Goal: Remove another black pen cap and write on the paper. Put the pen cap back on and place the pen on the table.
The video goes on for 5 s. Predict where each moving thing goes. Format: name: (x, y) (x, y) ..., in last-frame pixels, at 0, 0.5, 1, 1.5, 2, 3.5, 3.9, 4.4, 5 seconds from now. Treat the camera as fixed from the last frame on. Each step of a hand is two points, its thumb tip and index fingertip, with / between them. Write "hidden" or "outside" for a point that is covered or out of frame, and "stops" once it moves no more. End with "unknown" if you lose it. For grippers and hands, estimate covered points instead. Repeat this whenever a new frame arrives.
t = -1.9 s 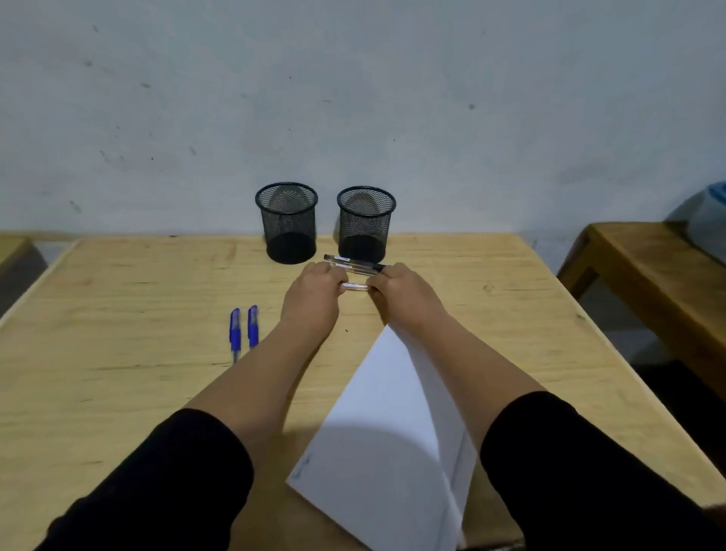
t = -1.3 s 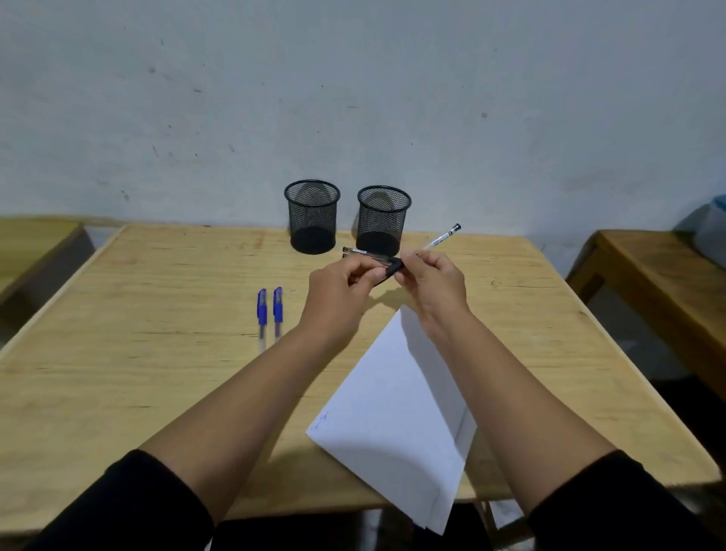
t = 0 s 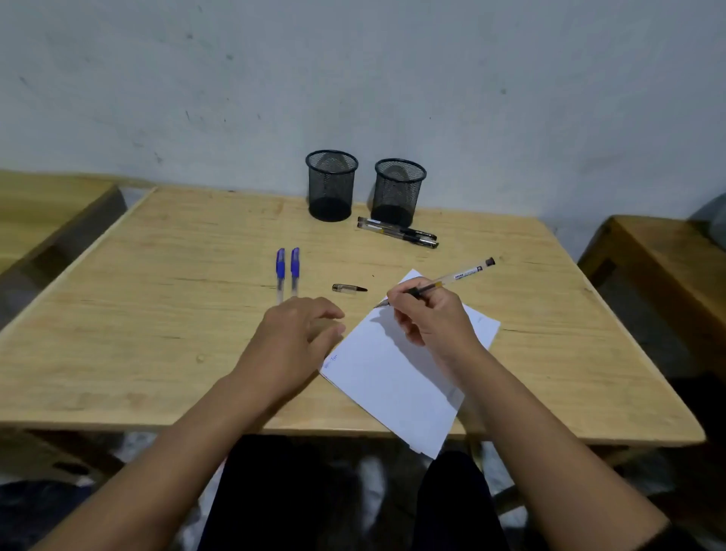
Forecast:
black gel pen: (440, 282) (393, 310) (390, 314) (392, 312) (411, 302) (445, 276) (439, 275) (362, 299) (347, 282)
black pen cap: (349, 287) (349, 287) (349, 287) (349, 287) (349, 287) (365, 286) (374, 286) (330, 259) (346, 238)
left hand: (341, 323)/(343, 314) (328, 359)/(332, 355) (327, 361)/(330, 357) (326, 360)/(331, 356) (332, 346)/(334, 341) (355, 283)/(367, 281) (362, 283)/(373, 283) (323, 246)/(338, 239) (277, 255)/(275, 243)
right hand: (390, 296)/(390, 300) (351, 339)/(347, 345) (349, 345)/(345, 353) (351, 341)/(348, 350) (367, 321)/(361, 331) (406, 278)/(409, 282) (391, 277)/(396, 285) (373, 315)/(367, 307) (343, 265)/(349, 237)

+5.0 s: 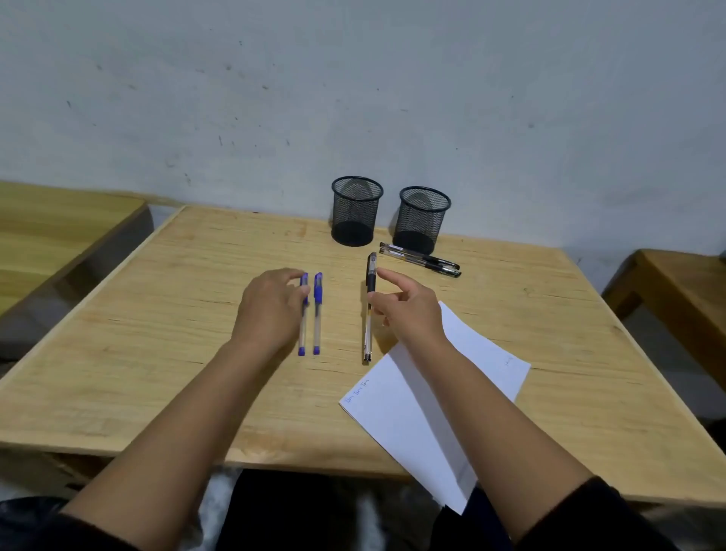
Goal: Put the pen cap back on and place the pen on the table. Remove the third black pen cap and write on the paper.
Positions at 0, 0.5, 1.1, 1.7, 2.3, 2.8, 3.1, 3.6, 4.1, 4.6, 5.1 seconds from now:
black gel pen: (419, 262) (419, 262) (419, 262) (422, 263) (422, 268) (466, 247) (458, 248) (458, 263) (522, 289) (520, 311) (489, 327)
black pen cap: (371, 266) (361, 282) stops
black pen cap: hidden hidden hidden hidden hidden (499, 226) (467, 236) (413, 253) (400, 259) (397, 316) (393, 310)
left hand: (303, 281)/(301, 268) (293, 298)/(285, 283) (364, 265)/(360, 250) (410, 265)/(414, 253) (406, 262)/(412, 261) (441, 254)/(446, 250) (457, 222)/(464, 216) (404, 238)/(405, 241) (395, 252)/(402, 255) (398, 302)/(405, 306) (389, 329)/(395, 321)
right hand: (369, 294)/(375, 266) (366, 293)/(364, 279) (403, 285)/(412, 276) (442, 276)/(441, 274) (444, 268)/(441, 261) (476, 237)/(477, 241) (455, 246)/(448, 250) (471, 265)/(456, 254) (479, 277)/(482, 283) (483, 299)/(481, 304) (442, 327)/(438, 328)

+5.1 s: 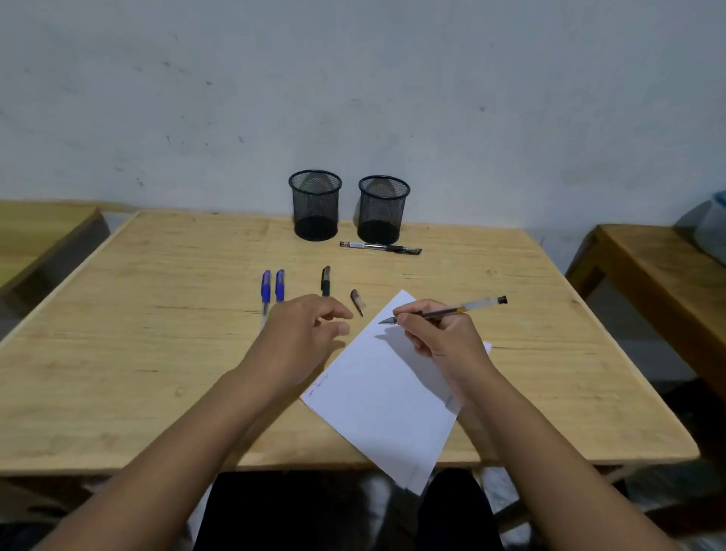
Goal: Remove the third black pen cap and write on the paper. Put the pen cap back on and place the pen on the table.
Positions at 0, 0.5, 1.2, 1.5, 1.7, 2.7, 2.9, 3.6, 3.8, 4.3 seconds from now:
black gel pen: (445, 311) (386, 331) (375, 342) (375, 341) (375, 342) (461, 312) (463, 303) (452, 284) (444, 289) (420, 297)
black pen cap: (356, 301) (356, 301) (356, 301) (356, 301) (356, 301) (360, 303) (363, 296) (370, 290) (380, 288) (364, 291)
left hand: (346, 322)/(353, 313) (327, 380)/(323, 371) (329, 375)/(325, 362) (328, 377)/(325, 364) (328, 377)/(326, 365) (348, 299)/(361, 290) (353, 292)/(358, 286) (357, 284)/(366, 278) (366, 287)/(374, 281) (349, 290)/(358, 286)
right hand: (399, 315)/(395, 317) (349, 346)/(345, 356) (341, 360)/(339, 369) (343, 360)/(341, 368) (343, 359)/(341, 367) (426, 301)/(411, 302) (427, 298)/(426, 301) (415, 282)/(415, 286) (406, 283)/(405, 285) (393, 288)/(390, 288)

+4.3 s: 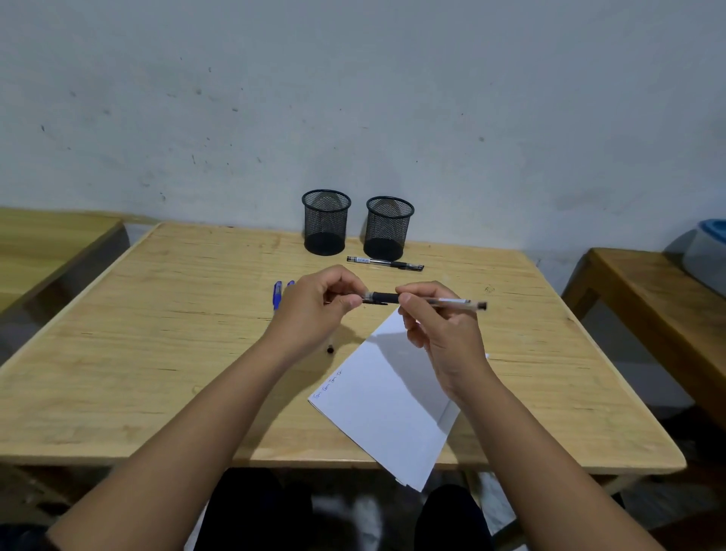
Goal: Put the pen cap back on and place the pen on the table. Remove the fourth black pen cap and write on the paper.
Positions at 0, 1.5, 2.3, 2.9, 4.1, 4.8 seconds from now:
black gel pen: (424, 301) (340, 313) (342, 334) stops
black gel pen: (386, 264) (386, 264) (386, 264) (386, 262) (405, 278) (419, 285)
black pen cap: (372, 299) (345, 285) hidden hidden hidden hidden
black pen cap: hidden hidden hidden hidden (383, 242) (369, 289)
left hand: (358, 297)/(367, 294) (261, 305)/(257, 293) (339, 264)/(334, 251) (366, 264)/(366, 248) (381, 236)/(390, 222) (366, 291)/(368, 285)
right hand: (399, 296)/(396, 296) (343, 300)/(349, 291) (377, 278)/(380, 264) (400, 266)/(400, 256) (392, 266)/(385, 269) (388, 285)/(383, 282)

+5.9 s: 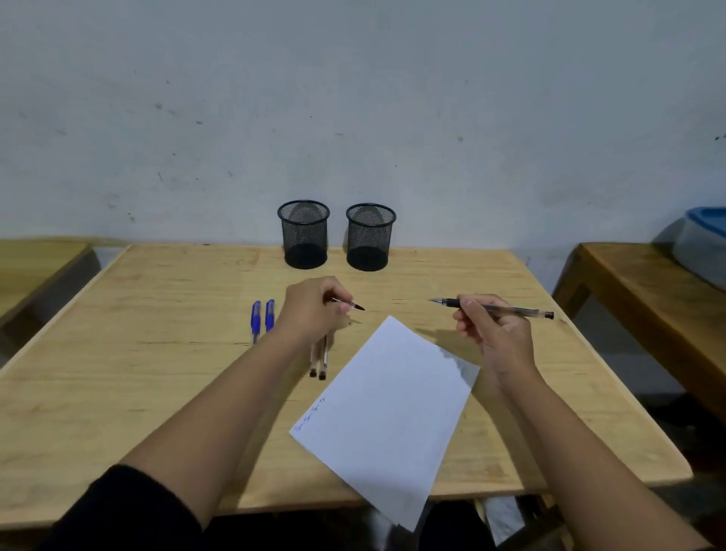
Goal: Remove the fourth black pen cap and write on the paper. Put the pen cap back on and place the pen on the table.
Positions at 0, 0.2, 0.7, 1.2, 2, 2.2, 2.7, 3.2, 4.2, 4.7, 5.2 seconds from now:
black gel pen: (493, 308) (475, 321) (436, 331) (385, 356) (375, 367) (376, 366) (378, 363) (406, 345) (440, 304) (441, 301) (377, 315)
black pen cap: (347, 302) (355, 319) (354, 323) (354, 323) (354, 323) (354, 323) (354, 323) (354, 323) (367, 307) (383, 312) (329, 295)
left hand: (346, 304)/(351, 299) (355, 321)/(358, 316) (336, 333)/(344, 326) (315, 401)/(323, 391) (316, 399)/(323, 389) (317, 399)/(322, 388) (317, 399)/(322, 389) (325, 385)/(330, 368) (371, 305)/(375, 300) (376, 311)/(385, 310) (324, 289)/(338, 287)
right hand: (462, 300)/(458, 303) (446, 314)/(442, 312) (393, 332)/(393, 330) (348, 371)/(346, 384) (339, 383)/(338, 392) (341, 383)/(341, 391) (344, 381)/(344, 389) (367, 346)/(361, 357) (412, 305)/(411, 306) (404, 304)/(408, 314) (394, 327)/(387, 315)

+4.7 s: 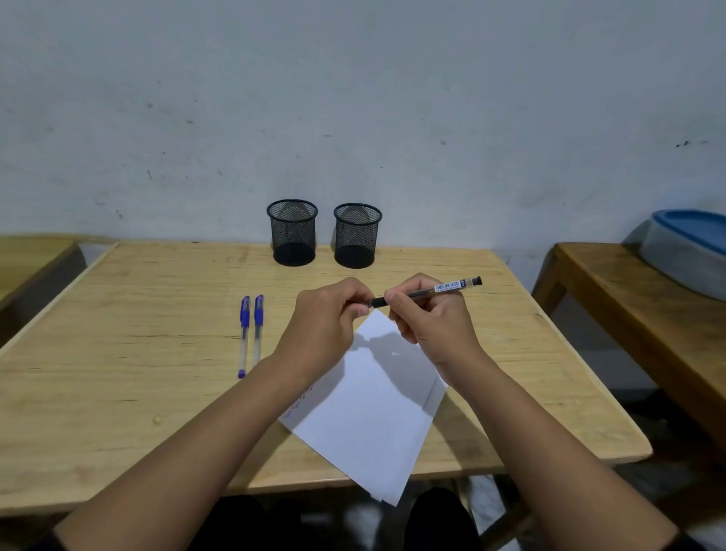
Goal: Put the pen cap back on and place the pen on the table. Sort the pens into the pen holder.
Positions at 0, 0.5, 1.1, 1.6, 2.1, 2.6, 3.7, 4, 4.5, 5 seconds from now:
black gel pen: (299, 330) (299, 330) (299, 330) (299, 330) (299, 330) (299, 330) (307, 294) (307, 294) (307, 277) (322, 152)
black gel pen: (308, 329) (308, 329) (308, 329) (308, 329) (308, 329) (306, 330) (311, 296) (310, 296) (312, 277) (329, 153)
black gel pen: (423, 292) (363, 304) (342, 329) (328, 315) (327, 325) (324, 320) (320, 299) (319, 299) (323, 281) (339, 162)
black pen cap: (303, 300) (303, 300) (303, 300) (303, 300) (303, 300) (303, 300) (306, 289) (305, 289) (301, 261) (312, 130)
black pen cap: (369, 303) (317, 287) (321, 281) (323, 283) (329, 298) (324, 300) hidden hidden hidden hidden
pair of blue pens: (251, 335) (251, 335) (251, 335) (251, 335) (251, 335) (250, 334) (265, 299) (265, 299) (250, 284) (265, 140)
left hand: (362, 303)/(371, 302) (313, 281)/(326, 278) (313, 282)/(314, 258) (225, 321)/(227, 310) (228, 329)/(228, 320) (254, 310)/(241, 291) (262, 309)/(267, 287) (263, 312)/(269, 292) (259, 285)/(262, 266) (272, 150)/(264, 134)
right hand: (388, 295)/(392, 303) (379, 316)/(372, 304) (338, 325)/(340, 318) (325, 305)/(330, 306) (328, 313)/(328, 315) (306, 305)/(330, 277) (310, 302)/(313, 280) (312, 304)/(314, 280) (311, 279)/(310, 258) (323, 162)/(331, 135)

